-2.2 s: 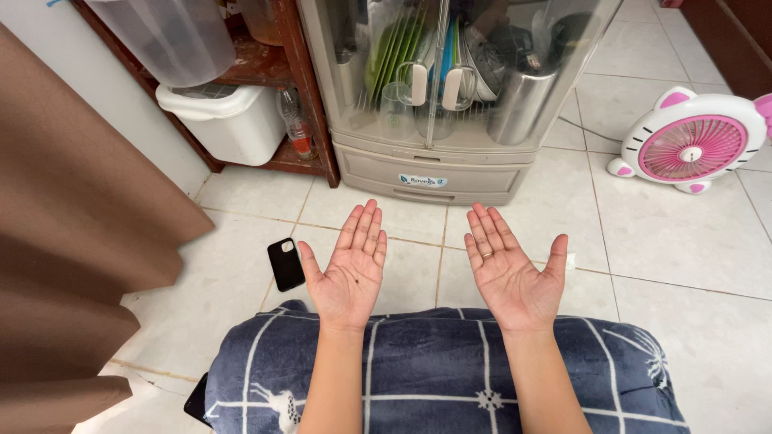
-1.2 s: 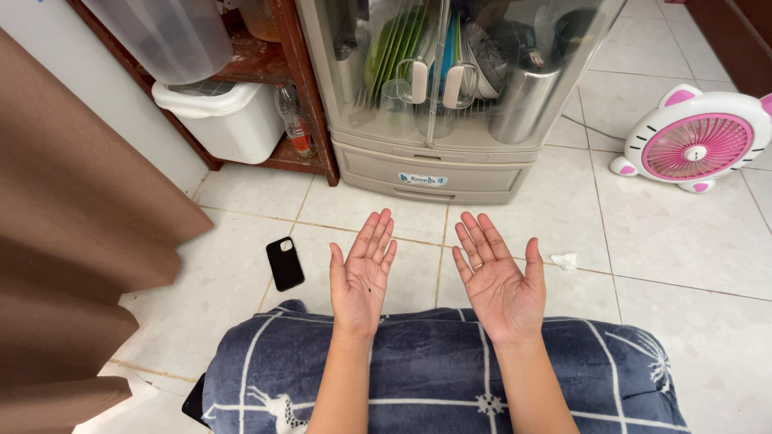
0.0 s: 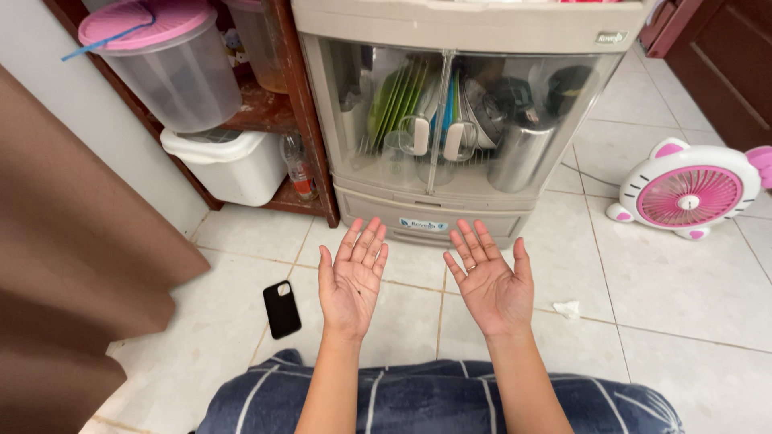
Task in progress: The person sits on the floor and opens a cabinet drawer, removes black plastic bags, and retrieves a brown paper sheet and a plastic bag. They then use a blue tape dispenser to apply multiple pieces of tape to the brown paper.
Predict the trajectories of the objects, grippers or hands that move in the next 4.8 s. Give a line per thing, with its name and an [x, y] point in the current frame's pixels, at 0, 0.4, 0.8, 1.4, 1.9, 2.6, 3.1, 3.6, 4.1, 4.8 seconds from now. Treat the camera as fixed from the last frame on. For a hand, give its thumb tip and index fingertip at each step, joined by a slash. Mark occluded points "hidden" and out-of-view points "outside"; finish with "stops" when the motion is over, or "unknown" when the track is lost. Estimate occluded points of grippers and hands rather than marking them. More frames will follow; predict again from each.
beige drip tray: [428, 204] [428, 204] [428, 204] [425, 207] [429, 234] [433, 257] [532, 280] outside outside outside
left hand: [320, 246]/[362, 219] [336, 218]/[375, 202] [339, 227]/[375, 214] [337, 231]/[373, 218] [373, 251]/[369, 241] [395, 271]/[397, 263] [487, 300]/[487, 288] [720, 423]/[716, 402] outside outside
right hand: [521, 239]/[475, 222] [452, 211]/[436, 205] [433, 203]/[427, 202] [425, 208]/[424, 210] [427, 261]/[425, 262] [437, 304]/[432, 305] [540, 349]/[529, 348] outside outside outside

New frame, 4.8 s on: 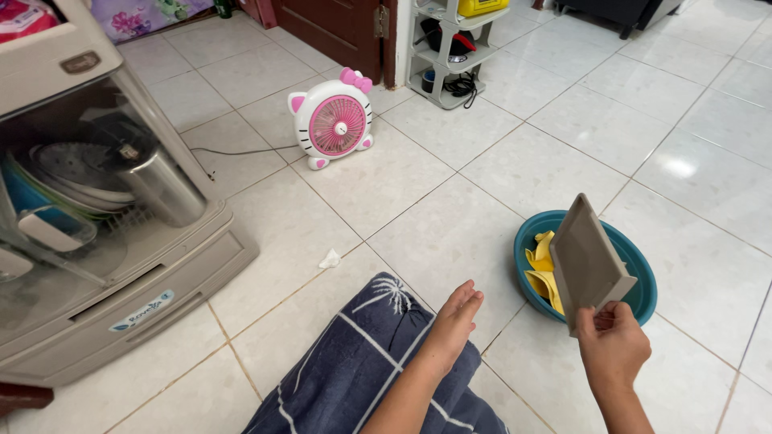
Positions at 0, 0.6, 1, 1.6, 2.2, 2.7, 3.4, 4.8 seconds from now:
beige drip tray: [587, 263] [408, 230] [231, 285] [117, 350] [101, 341] [100, 338] [96, 327] [107, 338]
left hand: [479, 294]/[471, 283] [385, 279]/[391, 260] [197, 350]/[200, 324] [80, 427]/[87, 401] [45, 414]/[76, 388] [64, 413]/[96, 384] [63, 421]/[96, 395] [87, 398]/[77, 408]
right hand: [586, 310]/[597, 316] [446, 280]/[442, 284] [276, 325]/[275, 327] [159, 382]/[162, 387] [119, 377]/[123, 381] [118, 370]/[128, 369] [108, 351]/[120, 351] [131, 373]/[135, 376]

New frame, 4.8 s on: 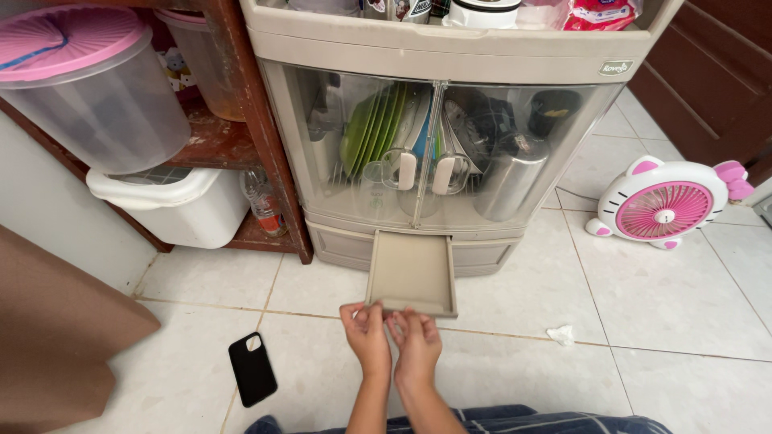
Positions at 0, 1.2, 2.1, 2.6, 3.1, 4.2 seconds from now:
beige drip tray: [413, 272] [412, 254] [412, 258] [412, 269] [392, 297] [391, 297]
left hand: [377, 305]/[364, 305] [370, 310]/[367, 303] [380, 280]/[371, 272] [380, 291]/[367, 290] [337, 323]/[329, 321] [337, 323]/[331, 322]
right hand: [411, 312]/[409, 316] [411, 270]/[411, 276] [413, 281]/[411, 285] [409, 309]/[409, 310] [448, 319]/[440, 310] [462, 304]/[435, 305]

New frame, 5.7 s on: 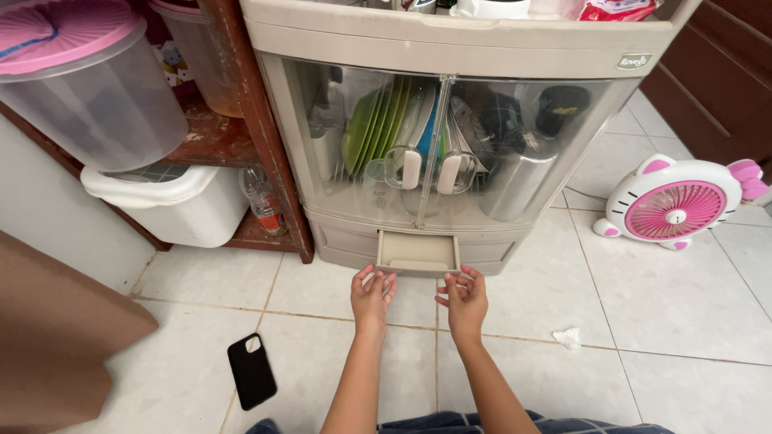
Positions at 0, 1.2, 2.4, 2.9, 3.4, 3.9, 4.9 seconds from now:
beige cabinet drawer: [415, 253] [406, 263] [411, 325] stops
crumpled black plastic bag: hidden hidden [461, 299] [461, 299] [456, 290] [517, 273] [551, 311]
left hand: [379, 273]/[373, 267] [372, 275]/[372, 267] [430, 366]/[421, 330] [418, 341]/[412, 317] [417, 323]/[404, 336] [403, 314]/[393, 306] [364, 285]/[366, 276]
right hand: [448, 276]/[461, 268] [453, 272]/[427, 278] [451, 364]/[422, 350] [465, 315]/[471, 297] [451, 324]/[452, 300] [541, 283]/[537, 266] [556, 292]/[574, 289]

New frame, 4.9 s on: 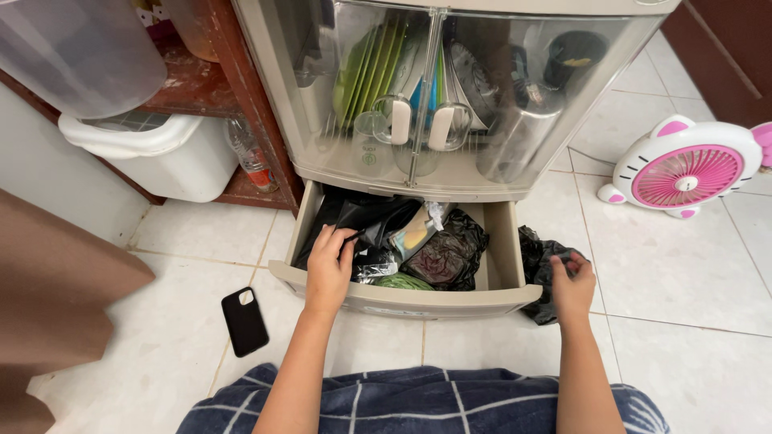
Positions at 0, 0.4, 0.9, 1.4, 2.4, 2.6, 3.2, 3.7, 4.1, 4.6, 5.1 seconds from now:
folded black plastic bag: [364, 225] [369, 229] [389, 233] [391, 217] [163, 231] [200, 241] [259, 262] [253, 270] stops
black phone case: [245, 322] [245, 322] [245, 322] [245, 322] [245, 322] [245, 322] [245, 322] [246, 324] [229, 324] [210, 341] [203, 347]
left hand: [350, 240]/[352, 231] [352, 243]/[356, 234] [388, 261]/[399, 246] [352, 225]/[353, 217] [98, 266]/[93, 256] [167, 256]/[163, 246] [257, 285]/[238, 271] [234, 330]/[229, 336] [218, 334]/[210, 334] [200, 331]/[151, 344] [377, 301]/[372, 283]
right hand: [554, 256]/[573, 254] [486, 264]/[492, 253] [457, 272]/[459, 280] [454, 277]/[455, 277] [454, 279]/[454, 275] [454, 278]/[453, 275] [452, 279]/[453, 277] [452, 278]/[454, 276] [451, 278]/[452, 277] [452, 279]/[453, 277] [444, 279]/[460, 294]

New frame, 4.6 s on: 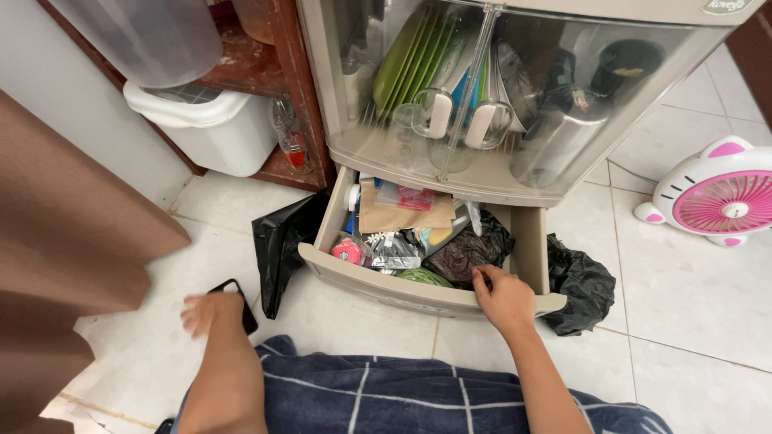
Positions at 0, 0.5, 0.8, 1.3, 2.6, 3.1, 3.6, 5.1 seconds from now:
brown paper sheet: [403, 213] [403, 213] [403, 213] [403, 213] [360, 184] [366, 188] [339, 233] [305, 195]
clear and pink plastic bag: [407, 197] [407, 197] [407, 197] [407, 197] [393, 186] [397, 186] [394, 218] [421, 301]
left hand: [228, 294]/[183, 301] [401, 285]/[397, 267] [405, 285]/[396, 280] [410, 281]/[396, 277] [400, 277]/[390, 279] [401, 277]/[392, 279] [396, 249]/[400, 247] [302, 222]/[295, 207]
right hand: [476, 273]/[477, 271] [469, 272]/[483, 288] [468, 276]/[481, 290] [472, 276]/[484, 288] [406, 226]/[408, 213] [409, 227]/[411, 219] [406, 284]/[414, 278] [470, 294]/[463, 281]

